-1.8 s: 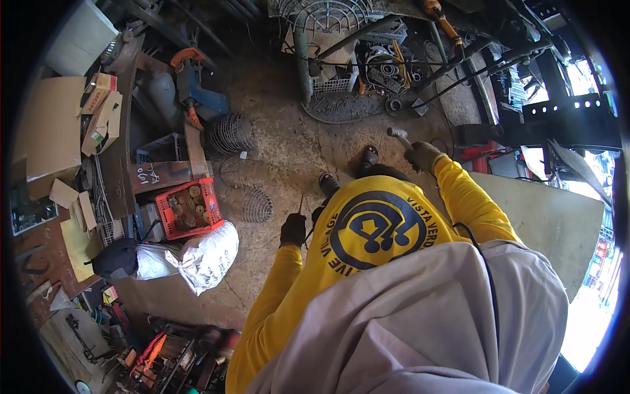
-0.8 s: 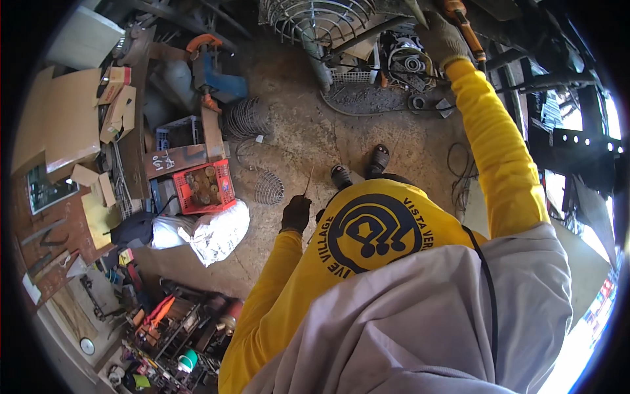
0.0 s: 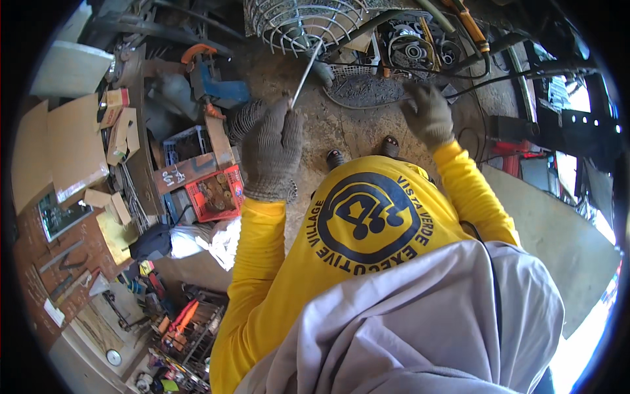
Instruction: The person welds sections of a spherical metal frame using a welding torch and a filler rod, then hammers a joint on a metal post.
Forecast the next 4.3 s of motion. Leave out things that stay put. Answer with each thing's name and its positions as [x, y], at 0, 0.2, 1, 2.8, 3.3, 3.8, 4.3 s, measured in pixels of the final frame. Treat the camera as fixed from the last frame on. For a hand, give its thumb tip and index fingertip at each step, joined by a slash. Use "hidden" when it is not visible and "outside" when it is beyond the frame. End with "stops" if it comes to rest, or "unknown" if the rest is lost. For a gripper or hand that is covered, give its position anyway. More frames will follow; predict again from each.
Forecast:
thin metal filler rod: [306, 74] [298, 53] [302, 39] [278, 57] [297, 43] [302, 41] [305, 45]
welding torch with black cable: [563, 67] [563, 67] [563, 67] hidden [559, 68] [580, 82] [536, 87]
left hand: [296, 117]/[287, 103] [286, 86]/[277, 73] [300, 76]/[290, 61] [289, 82]/[279, 73] [295, 73]/[284, 64] [301, 76]/[290, 66] [305, 74]/[295, 67]
right hand: [405, 101]/[408, 83] [413, 149]/[417, 136] [418, 148]/[421, 139] [540, 63]/[553, 62] [538, 50]/[546, 63] [581, 71]/[583, 86] [522, 111]/[514, 93]

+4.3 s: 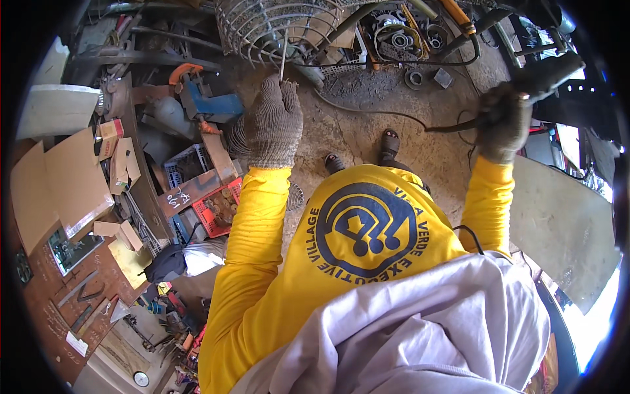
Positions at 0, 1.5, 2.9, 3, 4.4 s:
welding torch with black cable: [537, 81] [367, 71] stops
right hand: [520, 95]/[509, 76] [350, 105]/[355, 98] [354, 104]/[358, 91] [352, 106]/[356, 94] [351, 107]/[356, 97]

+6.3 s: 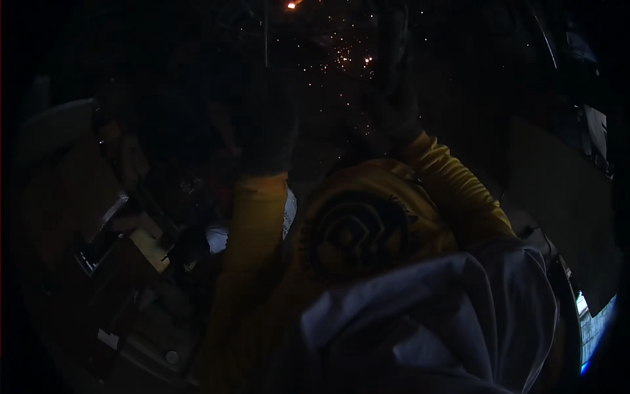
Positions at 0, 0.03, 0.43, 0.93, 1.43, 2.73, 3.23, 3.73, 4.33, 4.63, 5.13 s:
thin metal filler rod: [266, 35] [266, 35] [264, 35] [263, 34] [263, 34] hidden [262, 38] [260, 35] [258, 47] [260, 36] [259, 33]
welding torch with black cable: [392, 44] [389, 45] [366, 46] [361, 44] [361, 43] hidden [378, 45] [356, 45] [354, 42] [371, 39] [383, 46]
left hand: [280, 82]/[268, 66] [281, 80]/[268, 65] [278, 73]/[268, 67] [276, 71]/[266, 69] [275, 72]/[265, 70] [282, 83]/[269, 72] [281, 74]/[271, 68] [272, 72]/[263, 69] [274, 77]/[264, 64] [278, 73]/[267, 66] [272, 69]/[261, 66]
right hand: [364, 90]/[376, 65] [364, 89]/[377, 64] [349, 85]/[359, 71] [342, 86]/[354, 69] [343, 85]/[355, 67] [346, 70]/[361, 51] [352, 86]/[362, 60] [337, 87]/[351, 67] [336, 82]/[343, 60] [348, 73]/[353, 56] [356, 87]/[370, 69]

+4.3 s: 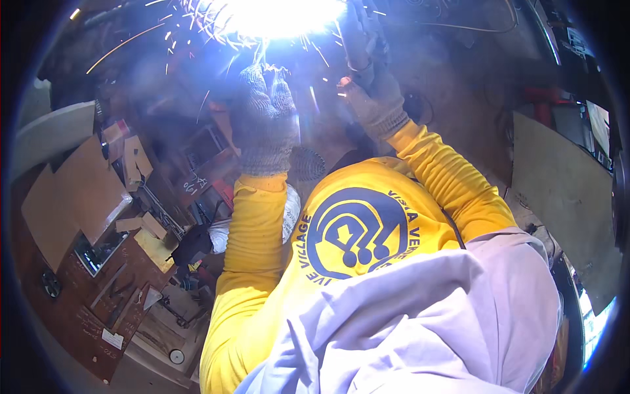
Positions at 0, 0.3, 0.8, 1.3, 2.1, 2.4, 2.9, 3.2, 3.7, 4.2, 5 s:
thin metal filler rod: [263, 47] [264, 36] [263, 33] [267, 26] [249, 48] [238, 102] [250, 109] [269, 100] [293, 91] [300, 137] hidden
welding torch with black cable: [359, 41] [376, 39] [387, 46] [510, 75] hidden hidden hidden hidden hidden hidden hidden
left hand: [279, 77]/[269, 64] [283, 73]/[272, 66] [277, 69]/[265, 66] [278, 64]/[271, 63] [254, 90]/[253, 88] [251, 137]/[257, 139] [267, 141]/[273, 141] [285, 135]/[285, 132] [302, 130]/[299, 130] [295, 162]/[294, 162] [299, 174]/[300, 174]
right hand: [341, 82]/[348, 59] [353, 72]/[357, 55] [360, 87]/[374, 68] [459, 77]/[473, 70] unknown

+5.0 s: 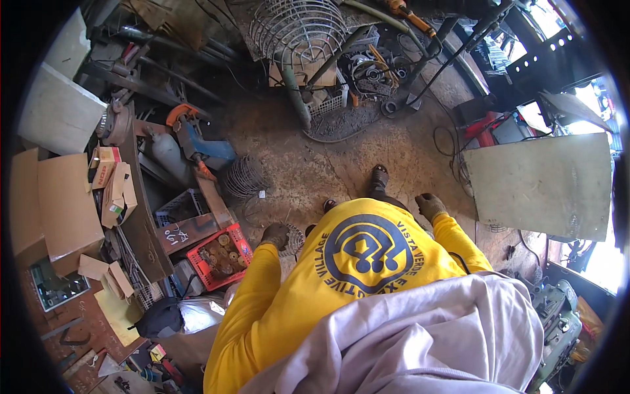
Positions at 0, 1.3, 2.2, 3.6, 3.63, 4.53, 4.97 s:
thin metal filler rod: hidden hidden hidden hidden hidden [291, 187] [304, 176]
left hand: [287, 228]/[288, 231] [290, 230]/[290, 232] [293, 211]/[291, 214] [291, 228]/[292, 229] [292, 228]/[292, 229] [289, 204]/[287, 207] [298, 195]/[295, 196]
right hand: [416, 197]/[419, 198] [408, 195]/[411, 196] [405, 173]/[408, 176] [410, 195]/[413, 197] [410, 195]/[413, 197] [406, 204]/[408, 207] [406, 206]/[408, 209]

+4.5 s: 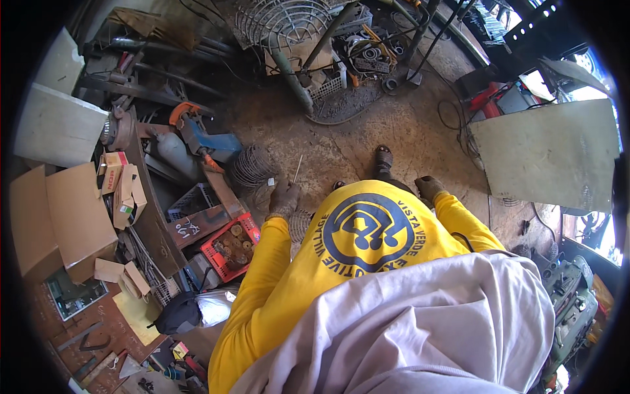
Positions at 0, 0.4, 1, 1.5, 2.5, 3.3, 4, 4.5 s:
thin metal filler rod: [298, 168] [310, 157] [313, 172] [304, 172] [286, 164] [221, 2] hidden hidden
metal hammer: [399, 8] [399, 8] [399, 8] [399, 8] outside [345, 87] [312, 76] [301, 89]
left hand: [296, 186]/[295, 189] [305, 175]/[303, 177] [310, 189]/[309, 190] [301, 186]/[301, 190] [288, 182]/[288, 185] outside outside outside
right hand: [415, 180]/[418, 183] [415, 181]/[418, 184] [414, 178]/[418, 179] [373, 23]/[378, 16] outside [343, 98]/[351, 88] [313, 89]/[320, 71] [302, 101]/[306, 82]

